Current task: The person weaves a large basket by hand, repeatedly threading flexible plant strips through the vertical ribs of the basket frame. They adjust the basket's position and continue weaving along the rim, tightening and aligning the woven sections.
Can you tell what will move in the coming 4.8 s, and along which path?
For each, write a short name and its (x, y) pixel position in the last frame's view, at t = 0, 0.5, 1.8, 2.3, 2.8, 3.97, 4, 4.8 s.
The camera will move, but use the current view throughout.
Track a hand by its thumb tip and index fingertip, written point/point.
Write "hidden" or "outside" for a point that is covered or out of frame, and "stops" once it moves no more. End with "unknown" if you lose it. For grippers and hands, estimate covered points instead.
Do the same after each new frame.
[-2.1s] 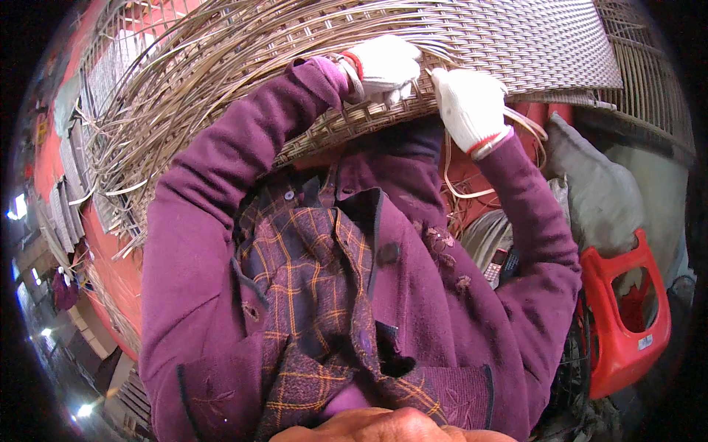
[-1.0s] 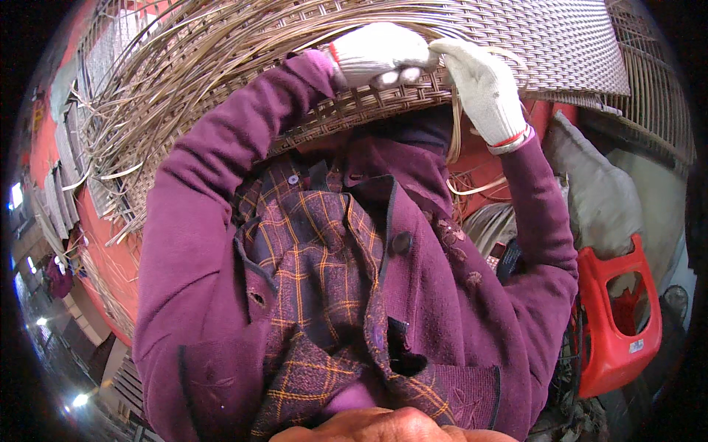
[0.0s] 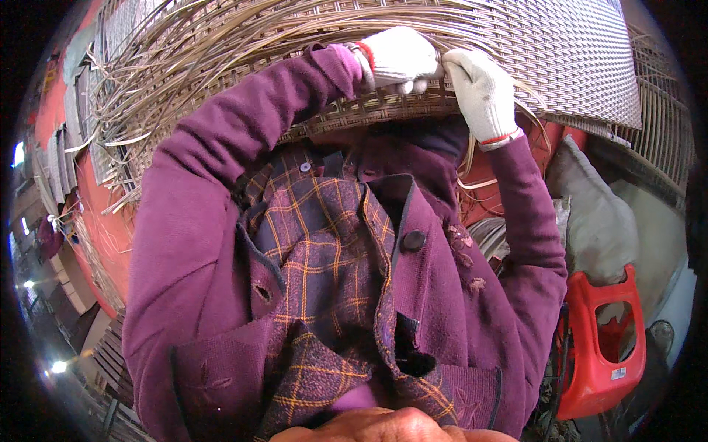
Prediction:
large woven wicker basket frame: (371, 50) (363, 47) (327, 49) (302, 49) (300, 35) (244, 43) (243, 44) (218, 52)
flexible tan weaving strip: (442, 61) (414, 60) (337, 73) (281, 86) (286, 82) (226, 111) (224, 111) (214, 120)
left hand: (438, 71)/(432, 80) (395, 63)/(387, 76) (307, 82)/(313, 79) (264, 94)/(276, 97) (286, 94)/(289, 99) (203, 121)/(216, 101) (206, 117)/(218, 95) (195, 125)/(212, 107)
right hand: (446, 62)/(445, 57) (417, 69)/(416, 61) (341, 78)/(341, 73) (297, 89)/(290, 81) (292, 84)/(297, 83) (234, 113)/(241, 109) (231, 115)/(240, 111) (214, 123)/(226, 121)

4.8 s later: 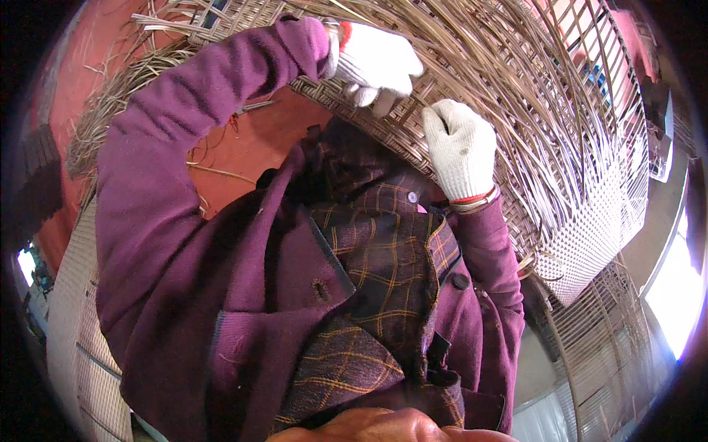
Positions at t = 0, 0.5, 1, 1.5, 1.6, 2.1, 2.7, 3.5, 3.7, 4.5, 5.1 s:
large woven wicker basket frame: (503, 94) (496, 84) (495, 75) (487, 65) (484, 58) (490, 52) (481, 49) (481, 41) (484, 43) (476, 37) (475, 35)
flexible tan weaving strip: (423, 103) (419, 93) (388, 62) (373, 68) (371, 49) (347, 38) (339, 42) (324, 28) (298, 2) outside (263, 0)
left hand: (413, 89)/(414, 75) (409, 95)/(397, 102) (367, 51)/(363, 55) (364, 63)/(355, 63) (357, 40)/(349, 46) (324, 25)/(336, 18) outside (321, 28)/(310, 36) (280, 8)/(268, 21) outside outside
right hand: (429, 113)/(433, 121) (421, 108)/(422, 105) (398, 85)/(397, 80) (373, 77)/(385, 82) (371, 60)/(378, 52) (351, 55)/(361, 61) (349, 50)/(366, 63) (334, 37)/(337, 30) (303, 20)/(304, 9) outside (269, 12)/(277, 11)

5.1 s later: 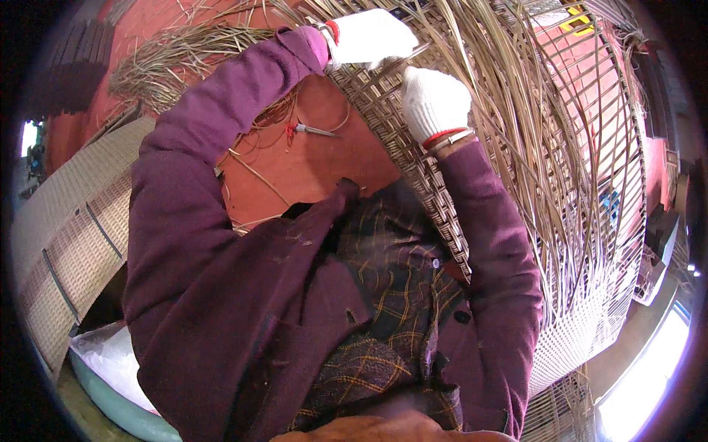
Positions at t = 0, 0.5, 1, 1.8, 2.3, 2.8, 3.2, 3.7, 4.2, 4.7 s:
large woven wicker basket frame: (537, 166) (527, 148) (535, 158) (505, 207) (525, 249) (518, 240) (532, 270) (531, 270) (526, 263) (530, 237)
flexible tan weaving strip: (407, 64) (407, 16) (384, 35) hidden hidden hidden hidden hidden hidden hidden
left hand: (409, 52)/(413, 54) outside/(380, 12) (369, 40)/(371, 35) outside (475, 214)/(485, 214) (514, 226)/(524, 221) (503, 246)/(510, 242) (500, 251)/(506, 248) (511, 239)/(517, 235) (443, 267)/(452, 267)
right hand: (407, 77)/(410, 78) (401, 36)/(401, 33) (381, 43)/(377, 39) (410, 184)/(423, 157) (469, 257)/(474, 253) (532, 288)/(538, 286) (547, 329)/(551, 322) (510, 330)/(515, 330) (514, 334)/(521, 332) (501, 275)/(509, 273)

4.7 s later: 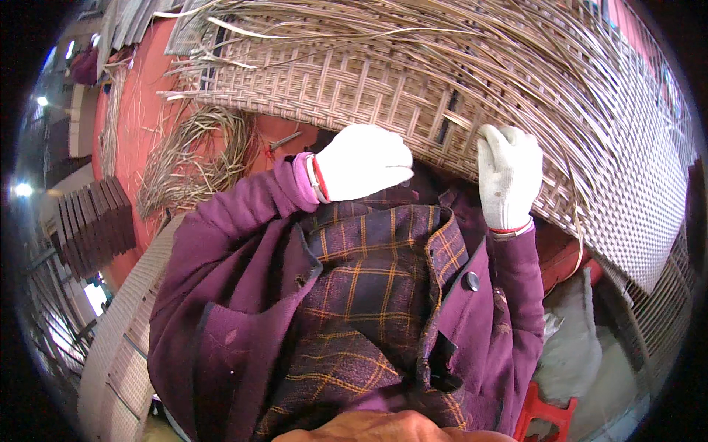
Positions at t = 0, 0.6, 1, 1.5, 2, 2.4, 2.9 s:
large woven wicker basket frame: (465, 72) (511, 113) (531, 129) (521, 123) (520, 118) (518, 120) (513, 109)
flexible tan weaving strip: (573, 204) (573, 204) (573, 204) (566, 197) (562, 192) (565, 185) (557, 173)
left hand: (394, 182)/(407, 175) (454, 134)/(460, 125) (501, 150)/(509, 141) (533, 178)/(531, 166) (536, 174)/(544, 169) (540, 170)/(548, 169) (528, 172)/(543, 175)
right hand: (481, 144)/(485, 131) (480, 139)/(479, 131) (512, 175)/(518, 168) (559, 208)/(565, 209) (557, 208)/(558, 203) (561, 199)/(557, 197) (562, 193)/(562, 191)

